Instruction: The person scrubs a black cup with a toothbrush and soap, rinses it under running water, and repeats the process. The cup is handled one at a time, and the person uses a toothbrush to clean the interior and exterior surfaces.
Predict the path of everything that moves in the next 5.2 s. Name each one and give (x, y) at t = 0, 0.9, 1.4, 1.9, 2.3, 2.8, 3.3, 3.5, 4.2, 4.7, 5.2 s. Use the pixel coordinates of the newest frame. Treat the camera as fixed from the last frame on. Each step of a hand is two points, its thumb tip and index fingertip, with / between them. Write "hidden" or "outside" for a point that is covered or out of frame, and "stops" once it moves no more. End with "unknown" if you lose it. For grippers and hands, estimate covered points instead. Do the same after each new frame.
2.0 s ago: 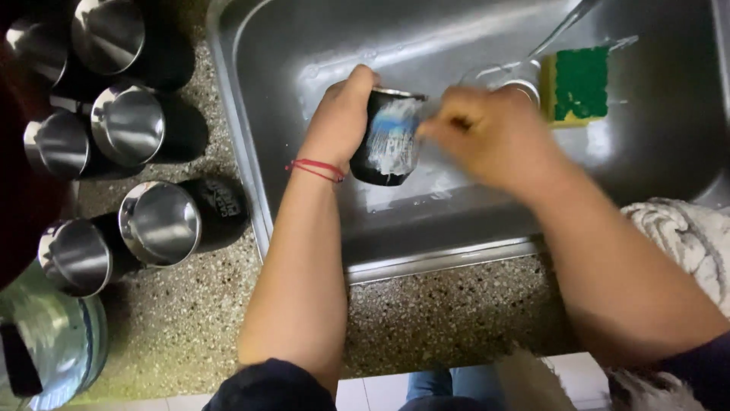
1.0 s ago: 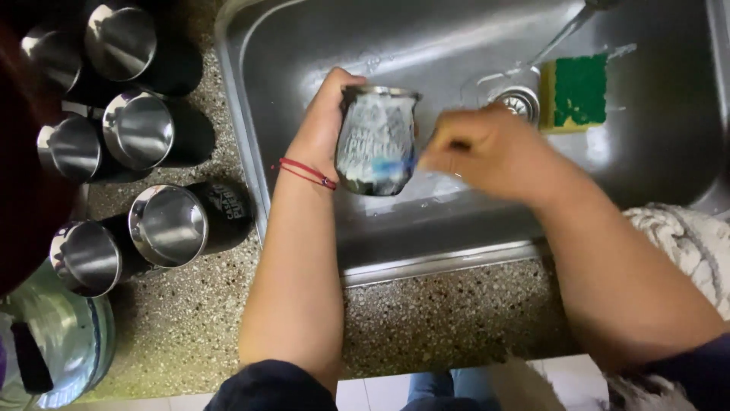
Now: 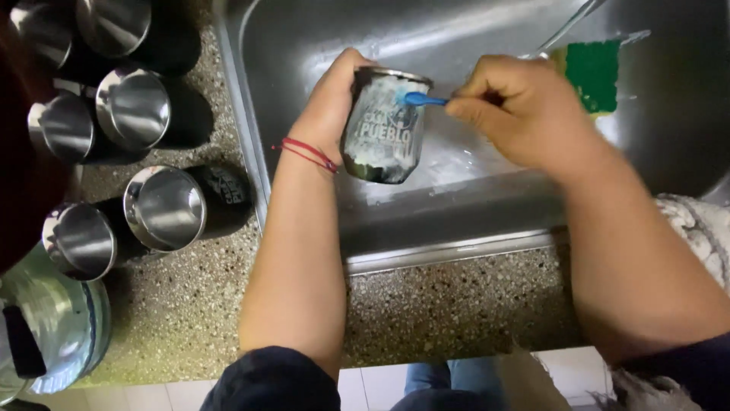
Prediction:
black metal cup with white logo: (384, 126) (387, 126) (402, 98) (411, 105) (389, 106) (378, 100) (399, 92) (416, 91) (381, 63) (398, 49) (411, 62)
blue and yellow toothbrush: (479, 105) (470, 109) (486, 89) (521, 44) (450, 125) (428, 91) (629, 165) (724, 224) (720, 186) stops
chrome faucet spout: hidden hidden outside (422, 2) outside stops
left hand: (367, 60)/(365, 83) (360, 62)/(371, 91) (362, 60)/(374, 75) (367, 56)/(376, 77) (350, 76)/(357, 76) (337, 78)/(342, 77) (358, 54)/(386, 53) (368, 65)/(394, 62) (310, 11)/(357, 55) (430, 62)/(359, 2) (422, 80)/(387, 9)
right hand: (450, 109)/(466, 112) (441, 109)/(463, 123) outside (471, 33)/(458, 16) (441, 116)/(415, 90) (401, 69)/(397, 90) (584, 148)/(569, 139) (688, 210)/(672, 178) (408, 35)/(403, 60) (455, 31)/(404, 36) (464, 21)/(448, 60)

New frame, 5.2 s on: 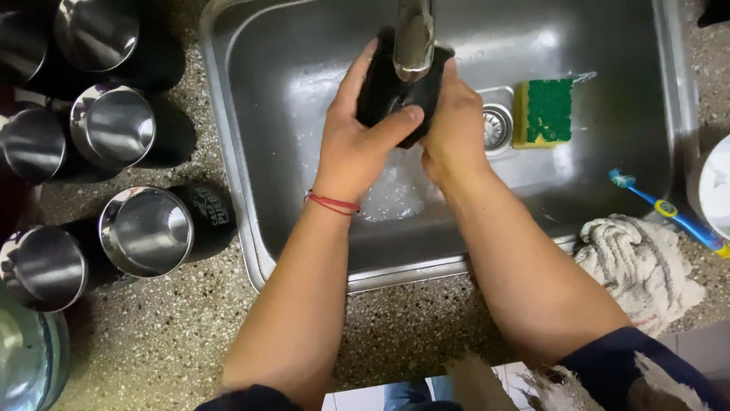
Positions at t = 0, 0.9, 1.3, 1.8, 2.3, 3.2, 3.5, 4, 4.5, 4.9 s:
black metal cup with white logo: (401, 91) (406, 102) (412, 96) (407, 107) (406, 100) (415, 92) (414, 93) (413, 94) (408, 99) (405, 104)
left hand: (414, 109)/(380, 42) (425, 102)/(410, 60) (419, 92)/(380, 38) (394, 82)/(371, 58) (363, 72)/(369, 58) (408, 94)/(376, 42) (377, 110)/(380, 42) (425, 130)/(388, 48) (424, 95)/(411, 68) (369, 119)/(390, 68)
right hand: (449, 57)/(434, 91) (435, 68)/(397, 69) (465, 52)/(413, 65) (462, 48)/(411, 60) (450, 40)/(399, 49) (447, 43)/(422, 62) (453, 44)/(424, 63) (454, 51)/(419, 72) (447, 65)/(434, 84) (435, 74)/(408, 63)

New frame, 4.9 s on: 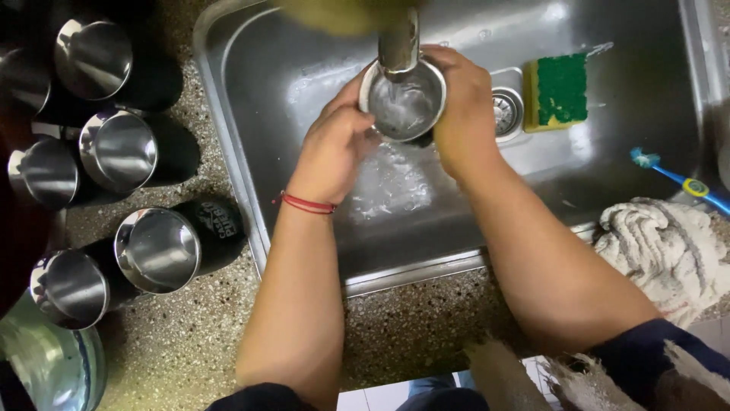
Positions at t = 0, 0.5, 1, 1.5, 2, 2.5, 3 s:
black metal cup with white logo: (404, 100) (396, 107) (396, 104) (470, 159) (445, 185) (464, 213) outside
left hand: (367, 120)/(386, 64) (406, 89)/(382, 54) (409, 103)/(340, 46) (443, 157)/(456, 143) (499, 181)/(417, 164) (535, 228)/(411, 180) unknown
right hand: (432, 67)/(404, 57) (431, 60)/(406, 87) (432, 53)/(392, 89) (460, 211)/(491, 114) outside (532, 95)/(528, 9) outside

